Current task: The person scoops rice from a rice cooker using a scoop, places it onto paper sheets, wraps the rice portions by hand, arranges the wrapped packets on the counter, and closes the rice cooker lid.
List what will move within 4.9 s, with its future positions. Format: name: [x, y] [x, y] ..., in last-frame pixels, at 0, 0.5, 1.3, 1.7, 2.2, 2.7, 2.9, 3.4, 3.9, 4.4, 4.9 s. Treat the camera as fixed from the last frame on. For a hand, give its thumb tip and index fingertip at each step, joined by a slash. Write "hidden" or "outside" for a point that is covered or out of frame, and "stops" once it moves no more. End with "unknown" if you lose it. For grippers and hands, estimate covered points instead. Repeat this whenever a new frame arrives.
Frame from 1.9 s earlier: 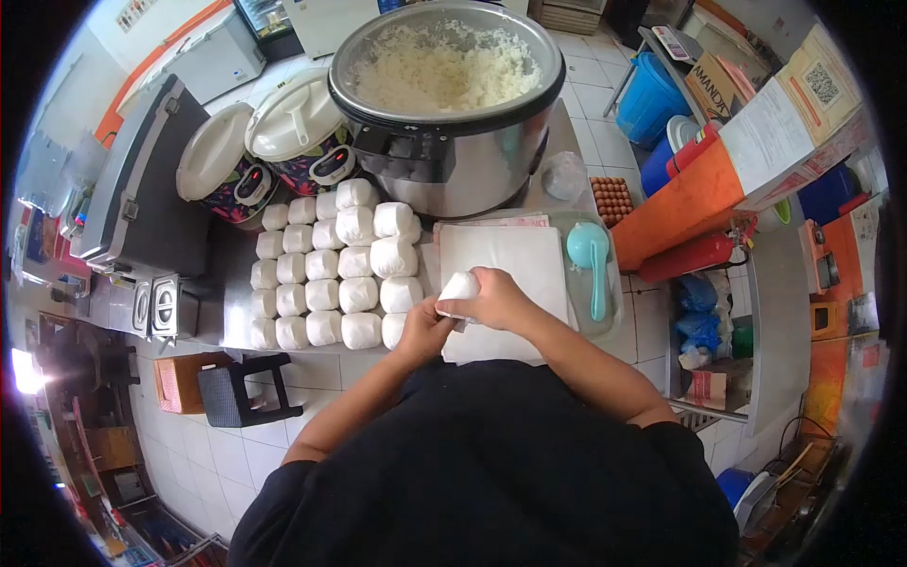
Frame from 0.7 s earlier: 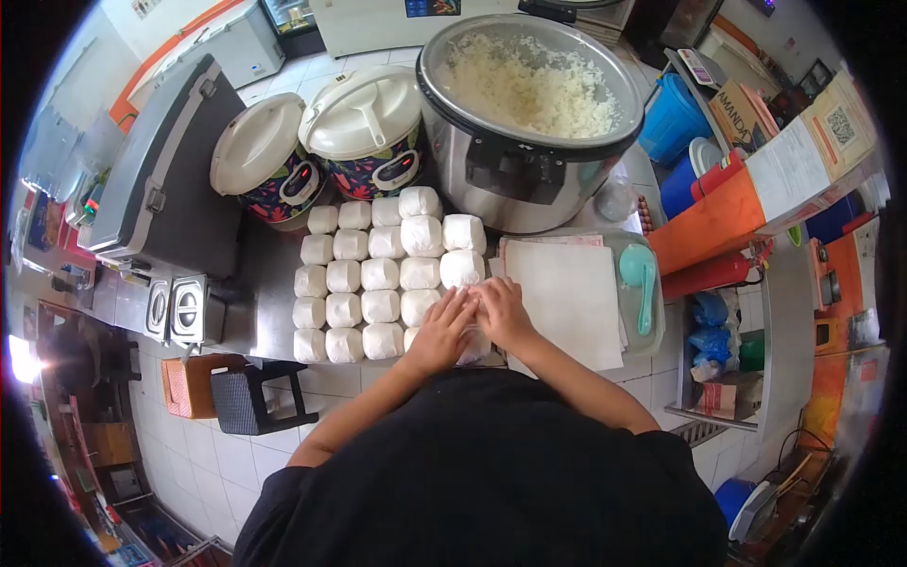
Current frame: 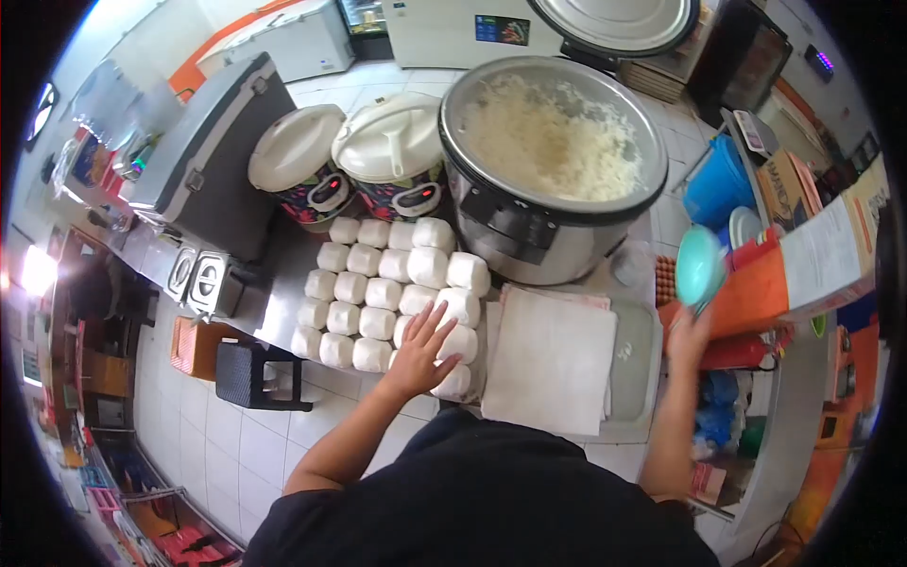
teal plastic rice scoop: [699, 269] [496, 124] [530, 169] [531, 139] [511, 180] [525, 174] [551, 164] [518, 168] [519, 182] [527, 183] [563, 163]
left hand: [458, 356]/[454, 318] [469, 169]/[446, 145] [479, 171]/[437, 138] [501, 198]/[437, 142] [500, 199]/[437, 141] [502, 203]/[435, 147] [497, 204]/[431, 145] [495, 202]/[432, 147] [497, 206]/[438, 142] unknown
right hand: [683, 306]/[689, 291] [530, 114]/[529, 114] [564, 177]/[577, 188] [569, 138]/[576, 142] [540, 176]/[569, 184] [557, 178]/[584, 189] [590, 173]/[603, 187] [555, 164]/[558, 170] [546, 175]/[571, 178] [558, 184]/[588, 193] [598, 177]/[604, 195]

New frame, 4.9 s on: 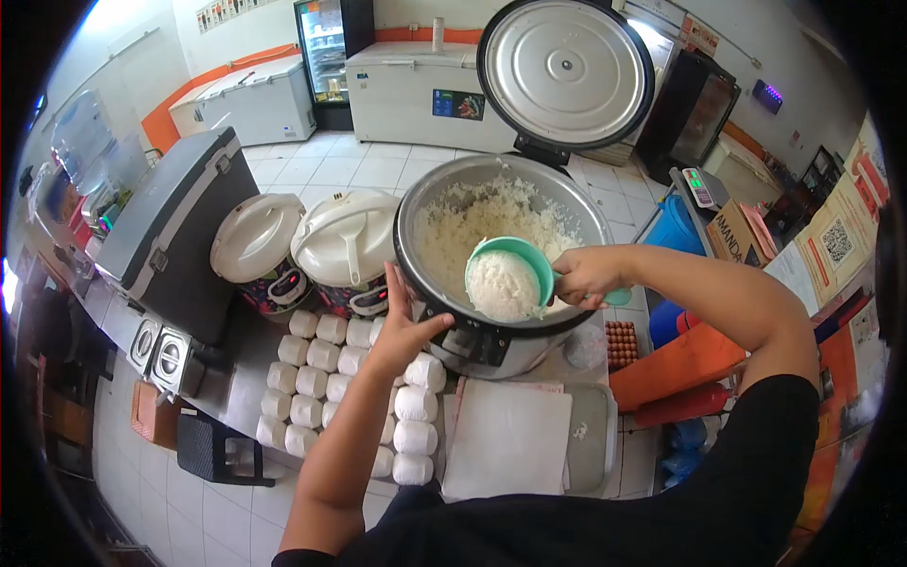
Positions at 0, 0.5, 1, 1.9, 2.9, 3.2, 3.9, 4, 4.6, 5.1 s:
teal plastic rice scoop: [513, 275] [525, 435] [507, 438] [588, 419] stops
white paper rice wrapper: [507, 441] [507, 441] [507, 441] [507, 441] [507, 440] [508, 429] [505, 436] [504, 434] [502, 469] [500, 460]
left hand: [451, 320]/[386, 263] [493, 485]/[468, 446] [491, 493]/[464, 448] [484, 505]/[473, 472] [475, 483]/[480, 470] [483, 425]/[473, 424] [491, 439]/[490, 417] [494, 429]/[494, 412] [477, 480]/[479, 479] [484, 472]/[481, 463]
right hand: [546, 296]/[552, 309] [549, 446]/[549, 458] [525, 460]/[531, 440] [531, 490]/[536, 482] [531, 477]/[533, 473] [546, 433]/[543, 434] [526, 439]/[530, 416] [528, 440]/[527, 418] [530, 480]/[527, 477] [527, 466]/[529, 456]

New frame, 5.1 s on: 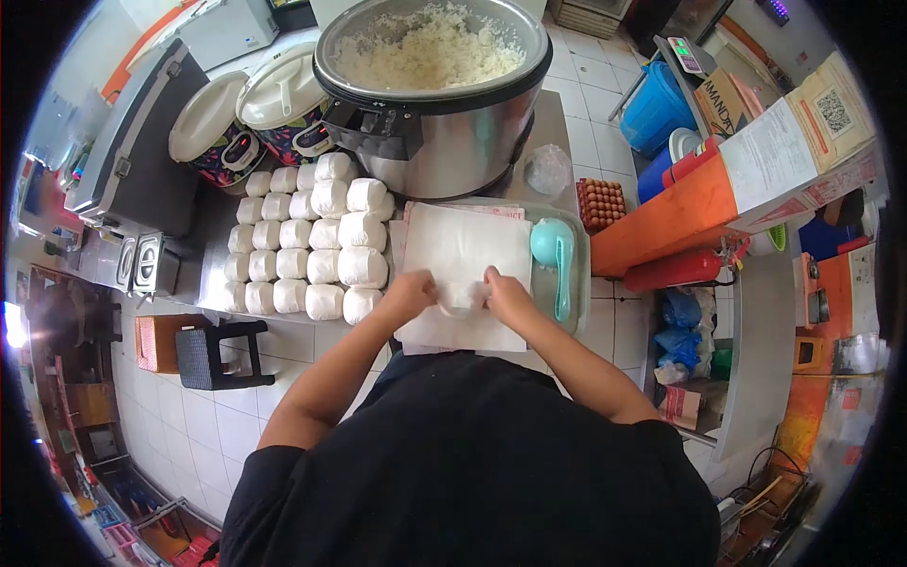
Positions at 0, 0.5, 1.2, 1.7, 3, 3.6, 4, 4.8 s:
teal plastic rice scoop: [553, 248] [553, 248] [553, 248] [553, 248] [554, 245] [377, 29] [376, 65] [374, 40]
white paper rice wrapper: [459, 295] [462, 300] [462, 288] [352, 322] [363, 303] stops
left hand: [438, 305]/[435, 296] [437, 307]/[436, 298] [451, 305]/[456, 293] [350, 319]/[344, 279] [360, 323]/[363, 297] [344, 297]/[328, 253] [320, 65]/[311, 57] [314, 75]/[307, 56]
right hand: [488, 301]/[489, 288] [486, 305]/[486, 304] [448, 272]/[466, 275] [324, 328]/[336, 299] [551, 290]/[570, 259] [417, 10]/[419, 6] [409, 33]/[411, 36] [423, 30]/[419, 32]

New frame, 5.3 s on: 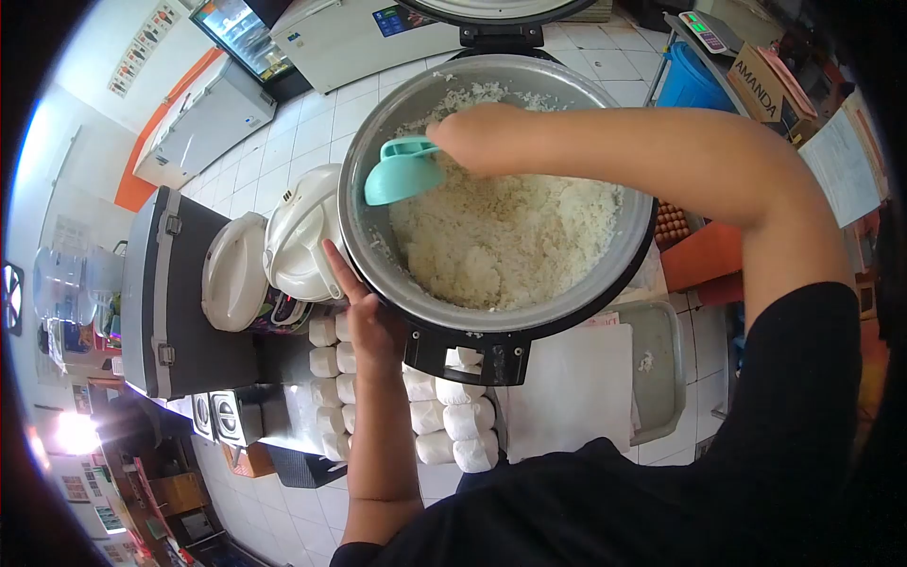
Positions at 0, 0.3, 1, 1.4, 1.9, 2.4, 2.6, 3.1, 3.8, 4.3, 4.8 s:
teal plastic rice scoop: [404, 173] [438, 230] [420, 210] [506, 260] [458, 192] [446, 213] [453, 246] [455, 268] [577, 219] [577, 392] [571, 393]
left hand: [374, 301]/[331, 239] [385, 299]/[331, 239] [381, 293]/[343, 246] [384, 294]/[340, 252] [338, 305]/[332, 261] [358, 317]/[335, 271] [392, 345]/[333, 285] [472, 338]/[341, 283] [477, 420]/[342, 354] [568, 448]/[528, 418] [570, 450]/[527, 416]
right hand: [465, 156]/[463, 156] [482, 184]/[478, 185] [474, 186]/[471, 187] [550, 253]/[560, 238] [507, 192]/[515, 188] [471, 208]/[509, 205] [480, 239]/[523, 232] [495, 272]/[542, 270] [635, 271]/[633, 300] [602, 406]/[606, 392] [593, 414]/[596, 392]

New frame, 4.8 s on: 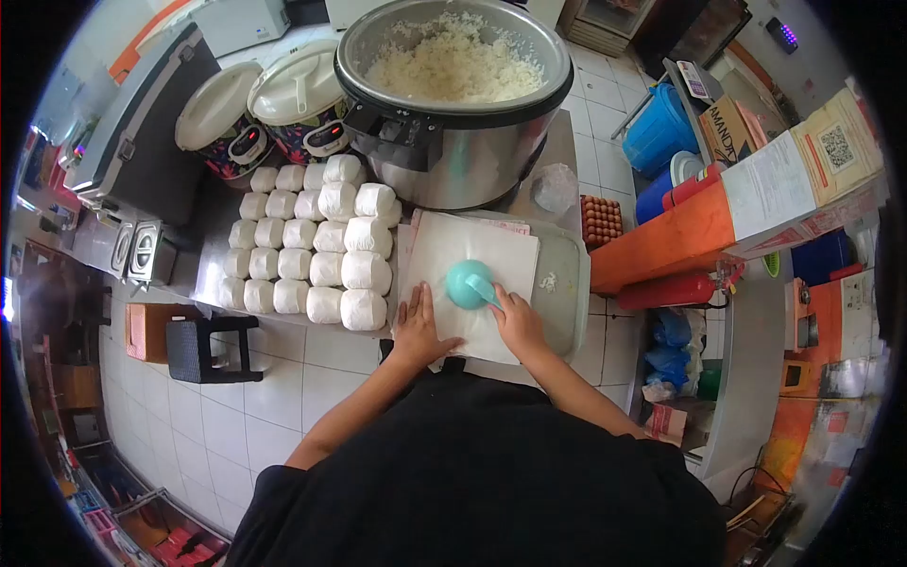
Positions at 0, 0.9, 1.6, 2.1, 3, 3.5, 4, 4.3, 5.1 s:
teal plastic rice scoop: [471, 283] [560, 276] stops
white paper rice wrapper: [472, 289] [472, 289] [473, 292] [471, 272] [471, 313] [465, 312] [464, 308] [465, 311] [430, 296]
left hand: [459, 342]/[423, 285] [456, 343]/[428, 287] [421, 319]/[425, 305] [434, 283]/[426, 280] [442, 319]/[443, 317] [449, 330]/[447, 325] [444, 317]/[436, 314] [441, 311]/[442, 293] [429, 316]/[422, 304]
right hand: [489, 306]/[496, 283] [488, 349]/[491, 330] [494, 340]/[495, 321] [504, 284]/[512, 293] [503, 322]/[505, 315] [490, 327]/[489, 319] [494, 312]/[494, 304] [490, 308]/[493, 307] [424, 310]/[443, 293]

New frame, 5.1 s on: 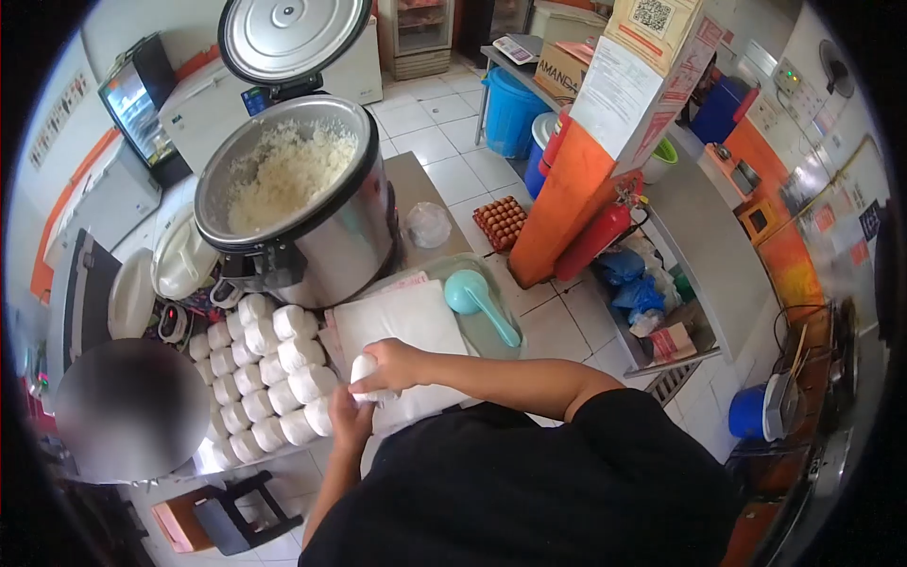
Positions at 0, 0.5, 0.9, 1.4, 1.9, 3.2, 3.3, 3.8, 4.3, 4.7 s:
teal plastic rice scoop: [472, 296] [472, 296] [472, 296] [462, 290] [482, 253] [323, 231] [310, 212] [324, 203] [294, 247] [304, 219]
white paper rice wrapper: [366, 376] [319, 426] [256, 368] [275, 366] [272, 367] [242, 324] stops
left hand: [374, 391]/[364, 386] [296, 418]/[272, 393] [247, 382]/[243, 363] [257, 365]/[255, 368] [259, 364]/[251, 369] [249, 261]/[206, 246] [249, 259]/[199, 241] [251, 262]/[197, 241] [250, 260]/[195, 244] [250, 260]/[196, 249]
right hand: [356, 390]/[369, 368] [293, 450]/[297, 424] [228, 372]/[239, 348] [419, 304]/[431, 275] [470, 278]/[485, 251] [298, 192]/[316, 186] [293, 183]/[304, 179] [321, 176]/[332, 174] [278, 214]/[297, 208] [280, 191]/[298, 189]

